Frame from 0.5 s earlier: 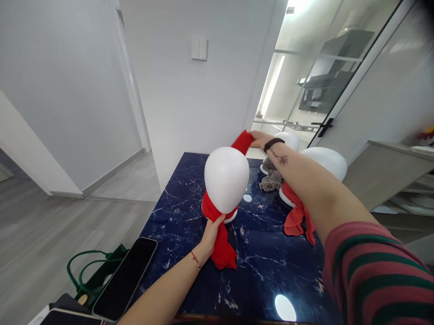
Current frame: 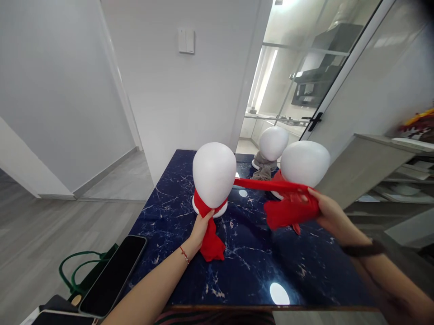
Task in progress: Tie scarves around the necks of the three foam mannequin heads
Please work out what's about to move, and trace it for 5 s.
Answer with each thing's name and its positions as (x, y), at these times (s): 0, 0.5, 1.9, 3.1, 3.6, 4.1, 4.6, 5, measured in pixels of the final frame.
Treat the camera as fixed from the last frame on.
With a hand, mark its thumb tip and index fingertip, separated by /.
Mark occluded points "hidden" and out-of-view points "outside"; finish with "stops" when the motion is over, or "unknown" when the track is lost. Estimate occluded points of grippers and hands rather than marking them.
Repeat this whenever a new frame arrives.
bright red scarf: (248, 184) (221, 222) (208, 232) (206, 225) (209, 221) stops
left hand: (213, 209)/(212, 201) (213, 208)/(216, 206) (212, 222)/(216, 222) (186, 235)/(192, 233) (211, 216)/(210, 213) (210, 217)/(209, 210) (212, 218)/(213, 214) (214, 223)/(214, 214)
right hand: (304, 189)/(303, 193) (220, 301)/(214, 308) (206, 246)/(208, 255) (218, 245)/(212, 239) (209, 253)/(207, 246) (217, 215)/(211, 214) (216, 221)/(213, 213) (222, 213)/(221, 211)

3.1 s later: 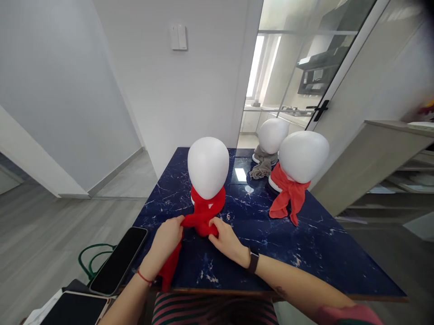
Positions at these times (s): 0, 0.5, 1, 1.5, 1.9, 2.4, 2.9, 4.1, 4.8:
bright red scarf: (201, 217) (203, 214) (204, 214) (204, 215) (204, 213) (206, 210) (206, 208) (203, 204) (207, 225)
left hand: (182, 226)/(188, 225) (206, 209)/(205, 206) (205, 210)/(204, 203) (207, 211)/(208, 207) (208, 215)/(209, 207) (207, 208)/(206, 204) (206, 212)/(206, 205) (196, 215)/(195, 225) (206, 209)/(204, 219)
right hand: (213, 236)/(207, 230) (203, 242)/(201, 236) (211, 208)/(207, 207) (212, 214)/(209, 207) (217, 206)/(216, 204) (224, 197)/(225, 195) (228, 194)/(228, 188) (246, 182)/(248, 179) (217, 215)/(217, 219)

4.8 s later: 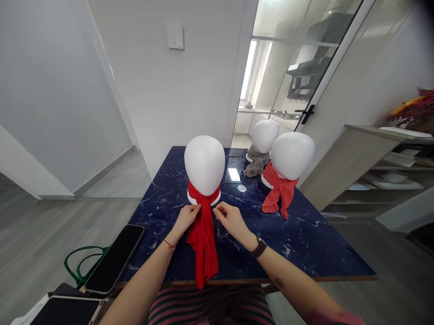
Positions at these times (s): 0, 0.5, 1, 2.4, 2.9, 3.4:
left hand: (203, 205)/(201, 215) (204, 201)/(201, 205) (206, 206)/(200, 211) (203, 206)/(194, 189) (201, 207)/(195, 190) (198, 207)/(191, 187)
right hand: (215, 210)/(214, 214) (207, 203)/(212, 209) (206, 213)/(204, 210) (219, 213)/(219, 217) (232, 247)/(233, 249) (216, 199)/(218, 177)

